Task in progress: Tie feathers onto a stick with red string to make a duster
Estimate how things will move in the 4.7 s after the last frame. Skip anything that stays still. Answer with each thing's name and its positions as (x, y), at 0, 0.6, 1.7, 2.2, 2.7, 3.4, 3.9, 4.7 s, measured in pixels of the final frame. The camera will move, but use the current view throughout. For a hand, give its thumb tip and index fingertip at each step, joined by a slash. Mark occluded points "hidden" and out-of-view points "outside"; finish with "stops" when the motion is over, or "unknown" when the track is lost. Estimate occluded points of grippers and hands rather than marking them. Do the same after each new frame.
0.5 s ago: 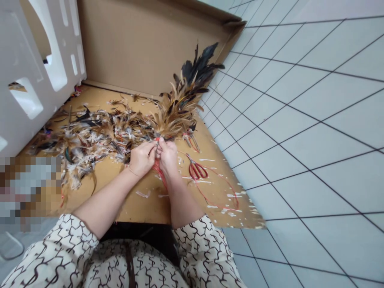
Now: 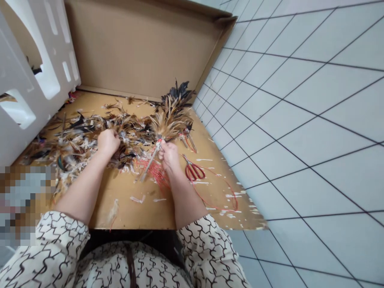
brown and black feather duster: (168, 122) (168, 120) (166, 109) (168, 111) (164, 106) (183, 134) (185, 141) (169, 159)
long red string: (210, 208) (213, 207) (208, 205) (211, 206) (206, 202) (212, 181) (213, 181) (179, 141)
left hand: (116, 137)/(118, 137) (112, 126)/(113, 126) (153, 147)/(149, 151) (152, 146)/(149, 153) (139, 144)/(141, 149) (147, 153)/(151, 151) (149, 154)/(154, 151) (131, 155)/(131, 158)
right hand: (158, 136)/(163, 148) (155, 138)/(161, 149) (149, 142)/(153, 154) (147, 144)/(152, 152) (146, 148)/(145, 151) (152, 145)/(150, 149) (152, 147)/(151, 148) (196, 139)/(199, 132)

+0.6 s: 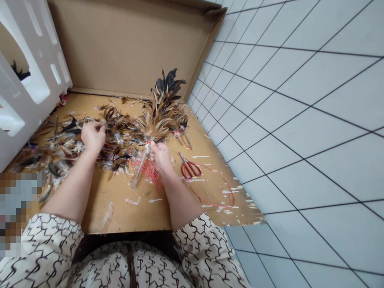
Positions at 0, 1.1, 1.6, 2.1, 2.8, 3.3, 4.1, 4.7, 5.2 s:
brown and black feather duster: (159, 118) (155, 107) (158, 110) (153, 105) (174, 133) (176, 140) (162, 158) (151, 128) (121, 77)
long red string: (207, 205) (201, 203) (203, 204) (198, 200) (203, 179) (204, 179) (171, 139) (242, 144) (197, 205)
left hand: (104, 128)/(105, 127) (145, 148)/(141, 151) (144, 146)/(141, 153) (131, 144)/(133, 150) (140, 154)/(144, 150) (141, 154)/(147, 151) (123, 156)/(123, 160) (95, 152)/(93, 149) (109, 137)/(102, 140)
right hand: (147, 138)/(154, 148) (141, 142)/(146, 154) (139, 144)/(144, 152) (137, 149)/(137, 152) (143, 145)/(142, 149) (143, 147)/(142, 149) (188, 137)/(190, 129) (202, 141)/(207, 140) (181, 139)/(181, 135)

